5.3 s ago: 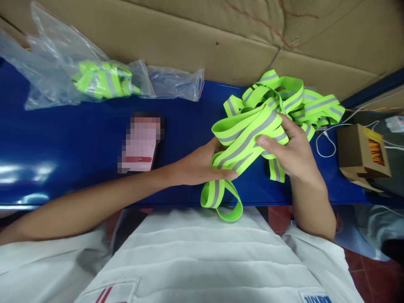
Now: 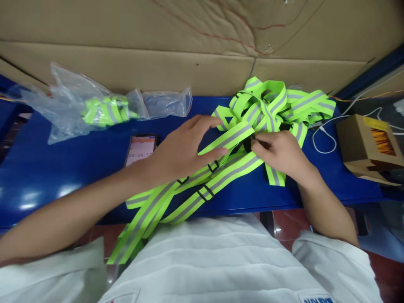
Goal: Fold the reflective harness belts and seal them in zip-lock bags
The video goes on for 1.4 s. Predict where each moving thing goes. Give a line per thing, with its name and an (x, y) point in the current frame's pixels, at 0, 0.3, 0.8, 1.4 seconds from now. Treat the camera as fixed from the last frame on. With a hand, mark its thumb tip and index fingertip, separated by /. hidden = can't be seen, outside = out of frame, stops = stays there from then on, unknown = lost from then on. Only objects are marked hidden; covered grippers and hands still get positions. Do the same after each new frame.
neon green reflective harness belt: (196, 181) (205, 176) (209, 175) (214, 182)
left hand: (225, 152)/(221, 130) (247, 142)/(242, 128) (247, 150)/(246, 137) (257, 172)/(255, 157)
right hand: (253, 143)/(267, 152) (262, 138)/(273, 152) (262, 137)/(251, 132) (262, 142)/(250, 133)

